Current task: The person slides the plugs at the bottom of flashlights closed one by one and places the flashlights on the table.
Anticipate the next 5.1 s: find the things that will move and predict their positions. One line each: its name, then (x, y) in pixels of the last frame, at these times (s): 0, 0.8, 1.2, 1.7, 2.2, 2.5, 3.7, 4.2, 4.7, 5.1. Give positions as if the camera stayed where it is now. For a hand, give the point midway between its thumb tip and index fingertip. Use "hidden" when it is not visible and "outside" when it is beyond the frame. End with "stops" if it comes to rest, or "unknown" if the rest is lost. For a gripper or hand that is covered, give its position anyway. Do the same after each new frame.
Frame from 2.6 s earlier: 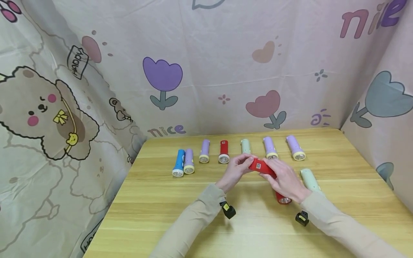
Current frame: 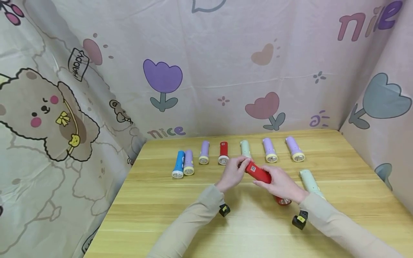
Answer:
red flashlight with white rim: (261, 176) (256, 184) (255, 186) (253, 179) (251, 177) (250, 180) (249, 184) (251, 184) (250, 188) (250, 188)
left hand: (249, 162) (248, 166) (247, 167) (236, 160) (232, 171) (232, 182) (235, 192) stops
right hand: (251, 179) (250, 186) (249, 187) (246, 180) (244, 179) (244, 182) (243, 187) (246, 188) (245, 191) (245, 191)

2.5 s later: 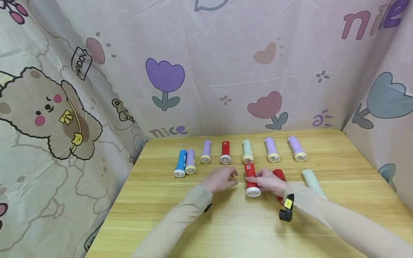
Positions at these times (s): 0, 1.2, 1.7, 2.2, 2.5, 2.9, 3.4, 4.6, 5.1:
left hand: (234, 181) (237, 192) (238, 192) (239, 191) (239, 191) (240, 190) (241, 189) (199, 148) (193, 154)
right hand: (246, 182) (245, 187) (247, 187) (246, 191) (247, 191) (248, 189) (249, 188) (239, 174) (236, 177)

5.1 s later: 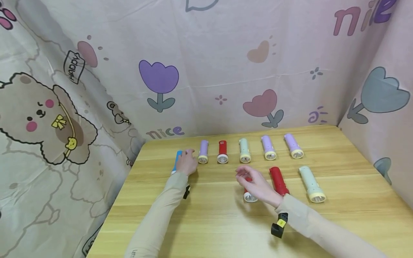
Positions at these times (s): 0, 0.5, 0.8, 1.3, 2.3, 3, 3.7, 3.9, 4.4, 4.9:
purple flashlight: (187, 162) (186, 161) (187, 161) (188, 160) (205, 151) (228, 157) (234, 161) (235, 161) (233, 163) (231, 160)
blue flashlight: (177, 164) (169, 166) (157, 168) (152, 169) stops
left hand: (190, 154) (188, 159) (187, 157) (183, 158) (204, 151) (227, 155) (235, 162) (235, 166) (233, 167) (229, 162)
right hand: (233, 176) (231, 179) (231, 180) (230, 180) (236, 171) (242, 153) (239, 153) (239, 154) (238, 157) (237, 152)

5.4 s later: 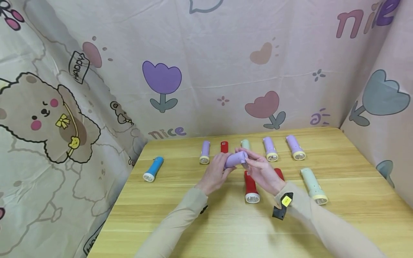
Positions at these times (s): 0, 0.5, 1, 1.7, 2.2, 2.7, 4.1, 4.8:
purple flashlight: (233, 161) (233, 162) (235, 164) (235, 164) (235, 164) (236, 165) (235, 165) (226, 167)
right hand: (238, 154) (237, 156) (239, 156) (241, 155) (242, 156) (243, 157) (243, 154) (248, 167)

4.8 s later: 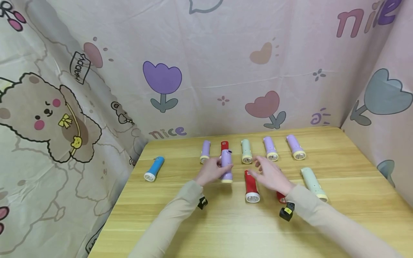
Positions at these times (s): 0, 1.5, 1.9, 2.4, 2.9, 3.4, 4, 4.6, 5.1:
purple flashlight: (226, 166) (224, 183) stops
left hand: (226, 167) (223, 185) (223, 184) (221, 185) (221, 186) (221, 184) (214, 180) (173, 152) (155, 157)
right hand: (248, 167) (247, 186) (248, 186) (247, 186) (248, 186) (248, 186) (250, 180) (224, 172) (211, 176)

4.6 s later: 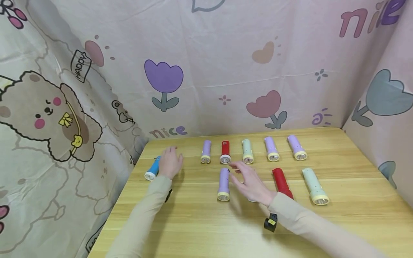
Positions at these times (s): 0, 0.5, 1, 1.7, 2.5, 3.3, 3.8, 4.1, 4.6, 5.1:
blue flashlight: (155, 168) (155, 167) (157, 167) (163, 168) (170, 173) (194, 165) (219, 165) (225, 165) (230, 166) (230, 170)
left hand: (174, 152) (155, 156) (155, 160) (162, 164) (168, 173) (193, 165) (217, 165) (224, 165) (230, 170) (229, 175)
right hand: (226, 172) (213, 176) (209, 176) (209, 177) (211, 180) (222, 172) (230, 159) (232, 158) (235, 159) (235, 160)

